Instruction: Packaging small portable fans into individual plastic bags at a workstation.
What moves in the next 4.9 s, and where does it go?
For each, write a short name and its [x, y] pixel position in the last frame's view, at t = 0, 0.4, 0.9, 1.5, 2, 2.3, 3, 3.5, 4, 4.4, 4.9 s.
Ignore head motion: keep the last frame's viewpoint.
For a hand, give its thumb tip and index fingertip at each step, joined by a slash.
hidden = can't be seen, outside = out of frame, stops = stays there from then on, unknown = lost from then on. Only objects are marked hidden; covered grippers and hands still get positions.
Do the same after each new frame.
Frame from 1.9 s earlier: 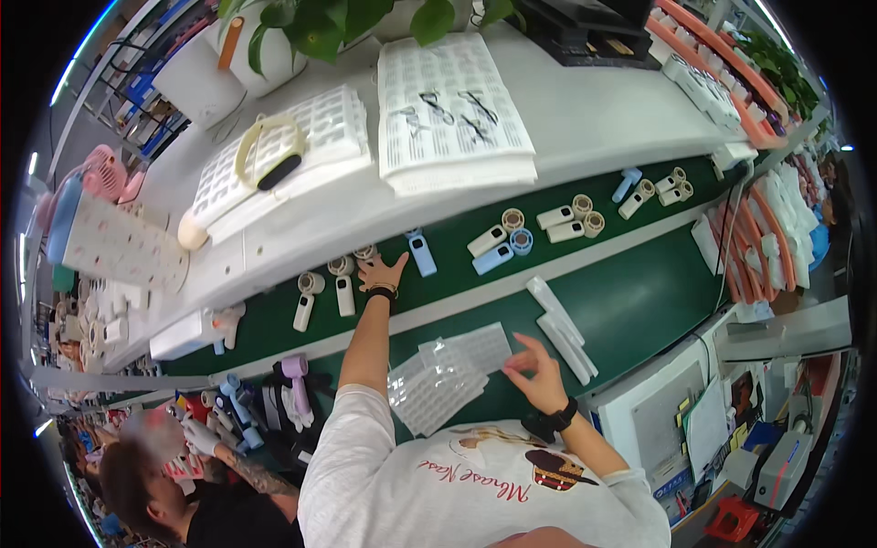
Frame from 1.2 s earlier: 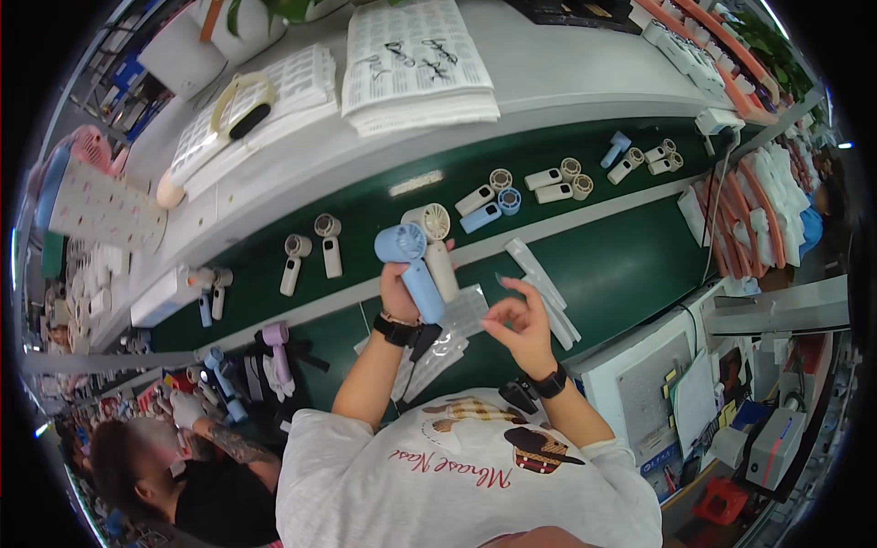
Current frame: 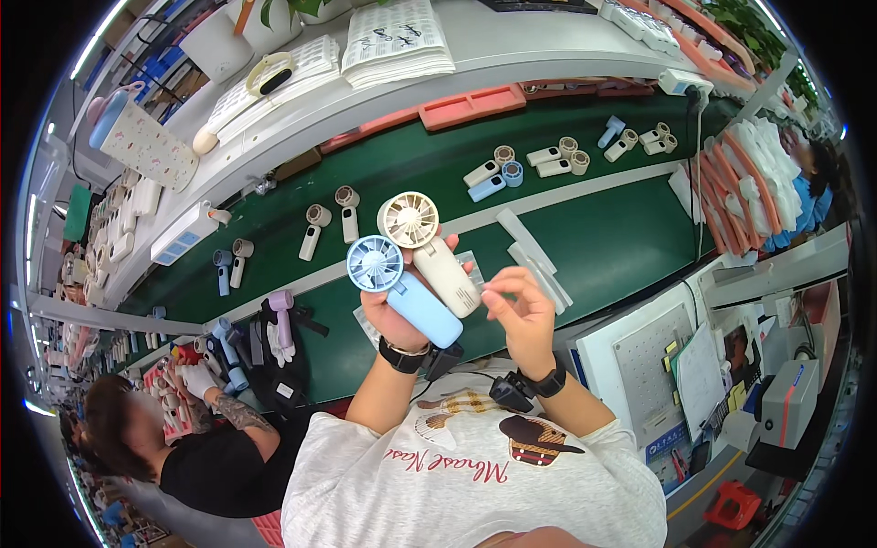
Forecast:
blue and cream handheld fan pair: [414, 267] [418, 263] [416, 237] [439, 188] [441, 180] stops
cream handheld fan pair: [332, 223] [332, 223] [332, 223] [332, 223] [332, 223] [332, 223] [332, 223] [332, 223] [332, 223] [362, 203] [386, 163]
clear label sticker sheet: [469, 267] [469, 267] [469, 267] [469, 267] [438, 270] [430, 290] [429, 302] [431, 306] [437, 297] stops
left hand: [375, 280]/[409, 261] [385, 284]/[414, 253] [383, 264]/[416, 242] [448, 214]/[446, 191] [420, 287]/[413, 269] [421, 292]/[416, 289] [418, 291]/[413, 293] [425, 290]/[415, 294] [387, 274]/[363, 260] [386, 212]/[361, 207] [371, 218]/[397, 202]
right hand: [483, 297]/[490, 276] [458, 329]/[453, 320] [458, 294]/[479, 301] [494, 270]/[506, 279] [455, 272]/[457, 263] [440, 286]/[432, 275] [436, 290]/[432, 278] [428, 280]/[423, 265] [442, 263]/[446, 230] [450, 264]/[454, 229] [442, 262]/[451, 219]

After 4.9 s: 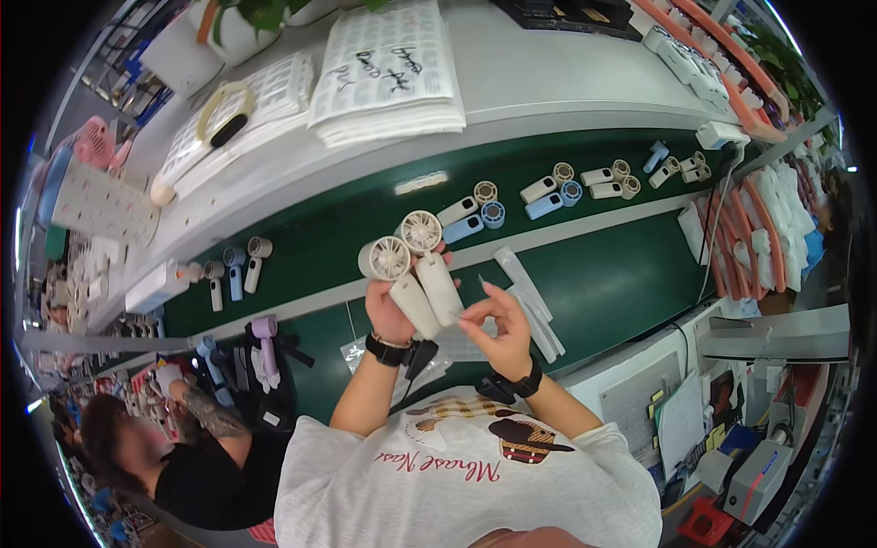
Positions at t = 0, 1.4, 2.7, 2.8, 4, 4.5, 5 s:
cream handheld fan pair: [414, 271] [384, 431] [388, 234] [391, 233] [420, 229] stops
clear label sticker sheet: [455, 345] [455, 345] [425, 339] [427, 340] [453, 364] [432, 375] [411, 377]
left hand: [388, 273]/[418, 254] [351, 366]/[381, 360] [398, 251]/[397, 230] [401, 247]/[397, 226] [441, 369]/[431, 363] [415, 372]/[405, 368] [399, 364]/[399, 363]
right hand: [465, 326]/[480, 283] [458, 377]/[470, 349] [453, 342]/[463, 337] [455, 342]/[462, 335] [465, 366]/[471, 361] [463, 380]/[460, 370] [421, 369]/[406, 360]

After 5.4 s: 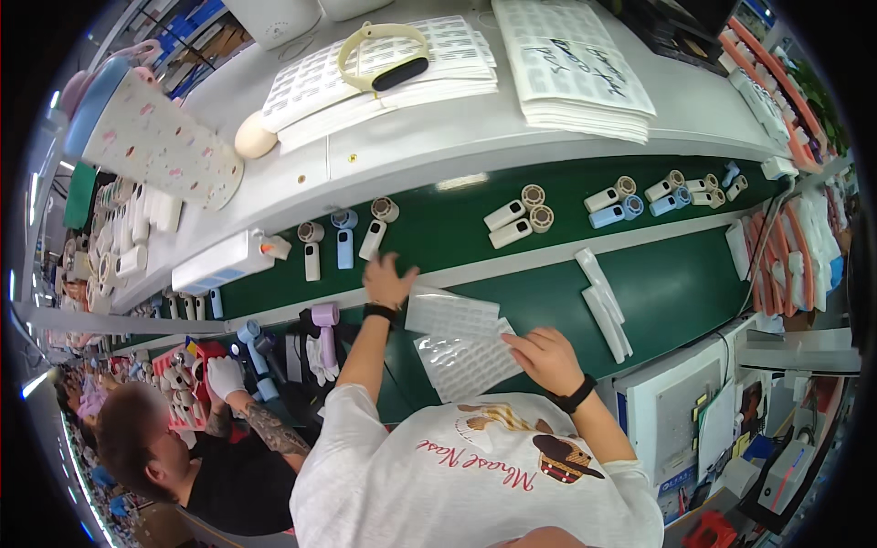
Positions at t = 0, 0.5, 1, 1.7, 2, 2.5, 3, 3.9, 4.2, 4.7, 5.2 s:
blue and cream handheld fan pair: [360, 234] [377, 231] [493, 453] outside [534, 514] [528, 438] [444, 300] [469, 233] stops
clear label sticker sheet: [452, 314] [452, 314] [452, 314] [452, 314] [452, 314] [452, 314] [452, 314] [453, 307] [476, 335] [504, 370] [520, 393]
left hand: [417, 272]/[394, 255] [416, 232]/[391, 221] [436, 320]/[462, 298] [468, 435]/[483, 399] [456, 425]/[474, 393] [468, 409]/[486, 373] [425, 327]/[454, 285] [430, 297]/[425, 287] [458, 342]/[452, 337] [481, 372]/[475, 365] [486, 379]/[480, 374]
right hand: [518, 351]/[507, 340] [513, 351]/[510, 326] [531, 356]/[564, 310] [550, 386]/[575, 361] [532, 422]/[532, 417] [521, 419]/[528, 417] [489, 356]/[507, 369] [492, 360]/[504, 362] [504, 348]/[506, 336] [533, 373]/[533, 364] [543, 385]/[544, 357]

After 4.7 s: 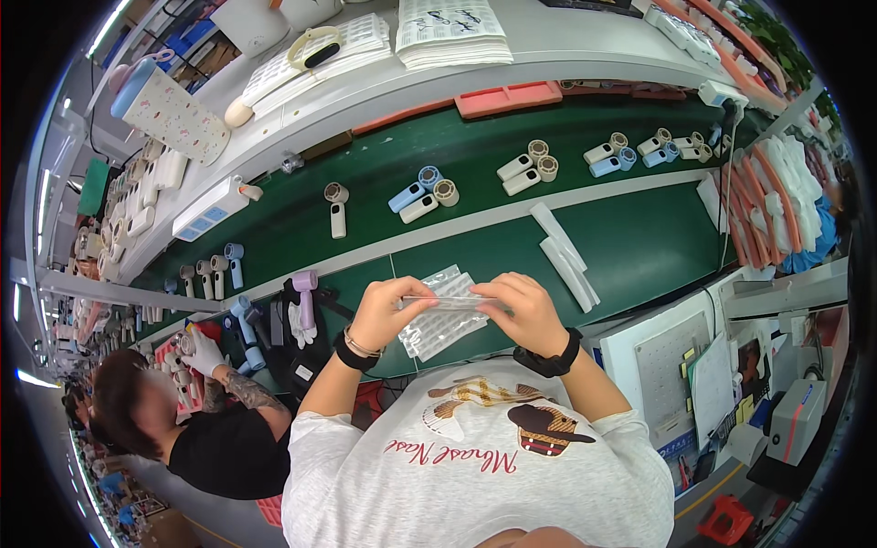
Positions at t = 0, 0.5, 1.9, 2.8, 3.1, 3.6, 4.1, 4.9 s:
cream handheld fan: [337, 211] [337, 211] [337, 211] [416, 223] [433, 240] [429, 238] [397, 210] [429, 196]
clear label sticker sheet: [455, 303] [472, 325] [435, 299] [462, 257] [462, 257] [462, 257] [462, 257] [476, 304]
left hand: [433, 304]/[427, 298] [438, 312]/[433, 309] [417, 291]/[413, 281] [405, 231]/[439, 234] [415, 243]/[454, 246] [411, 240]/[453, 245] [399, 237]/[389, 214] [470, 309]/[463, 304]
right hand: [484, 305]/[480, 293] [495, 317]/[494, 289] [446, 272]/[442, 263] [437, 272]/[439, 272] [448, 284]/[449, 283] [442, 279]/[463, 285] [457, 305]/[465, 302] [483, 309]/[481, 298]

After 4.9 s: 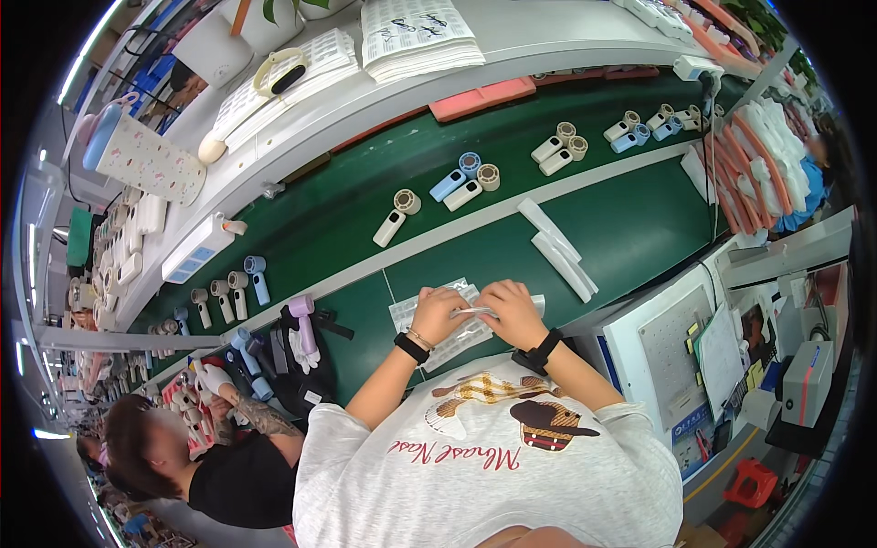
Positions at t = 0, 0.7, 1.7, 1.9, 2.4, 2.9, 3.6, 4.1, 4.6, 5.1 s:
clear label sticker sheet: [477, 312] [501, 339] [454, 331] [447, 321] [445, 311] [437, 301] [449, 304] stops
stack of clear label sheets: [436, 329] [436, 329] [432, 307] [436, 296] [435, 284] [430, 289] [410, 314] stops
white backing paper strips: [558, 249] [558, 249] [576, 390] [579, 442] [593, 426] hidden hidden hidden hidden hidden
left hand: [469, 314]/[462, 310] [479, 324]/[475, 321] [421, 313]/[413, 312] [425, 301]/[418, 300] [422, 287]/[416, 289] [393, 280]/[382, 275] outside/[270, 491] [247, 481]/[216, 447] [218, 462]/[193, 436] [201, 442]/[174, 421]
right hand: [484, 315]/[480, 304] [510, 321]/[508, 304] [576, 403]/[584, 398] [575, 437]/[574, 440] [580, 432]/[576, 430] [580, 371]/[578, 371] [580, 344]/[582, 344] [560, 328]/[561, 328] [540, 330]/[545, 328] [556, 320]/[557, 320]

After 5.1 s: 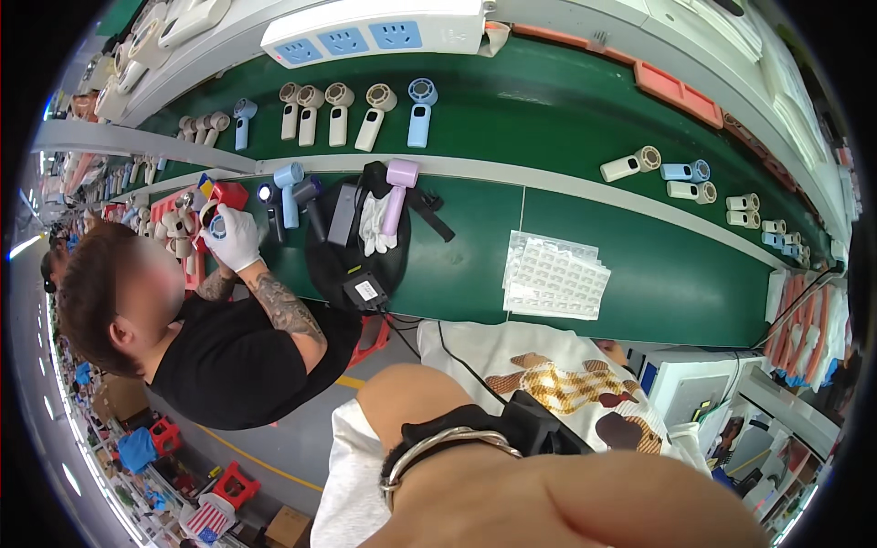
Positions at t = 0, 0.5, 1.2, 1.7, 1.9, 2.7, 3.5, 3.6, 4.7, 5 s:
blue and cream handheld fan pair: [397, 115] [397, 115] [397, 115] [397, 115] [397, 115] [397, 115] [397, 115] [397, 115] [458, 110] [507, 118]
clear label sticker sheet: [559, 281] [559, 281] [559, 281] [559, 281] [559, 281] [544, 272] [531, 264] [530, 264] [539, 274] [539, 274]
left hand: [260, 440]/[169, 346] [279, 399]/[177, 283] [325, 419]/[232, 365] [395, 387]/[322, 354] [405, 375]/[326, 359] [505, 249]/[512, 235] [516, 251]/[513, 247] [517, 251]/[513, 248] [478, 123]/[444, 108] [516, 142]/[501, 124]
right hand: [594, 344]/[592, 344] [599, 342]/[597, 341] [592, 339]/[590, 340] [592, 336]/[590, 337] [590, 335]/[589, 337] [571, 264]/[573, 248] [550, 270]/[556, 261] [550, 269]/[555, 259] [576, 305]/[595, 281] [595, 287]/[623, 256]

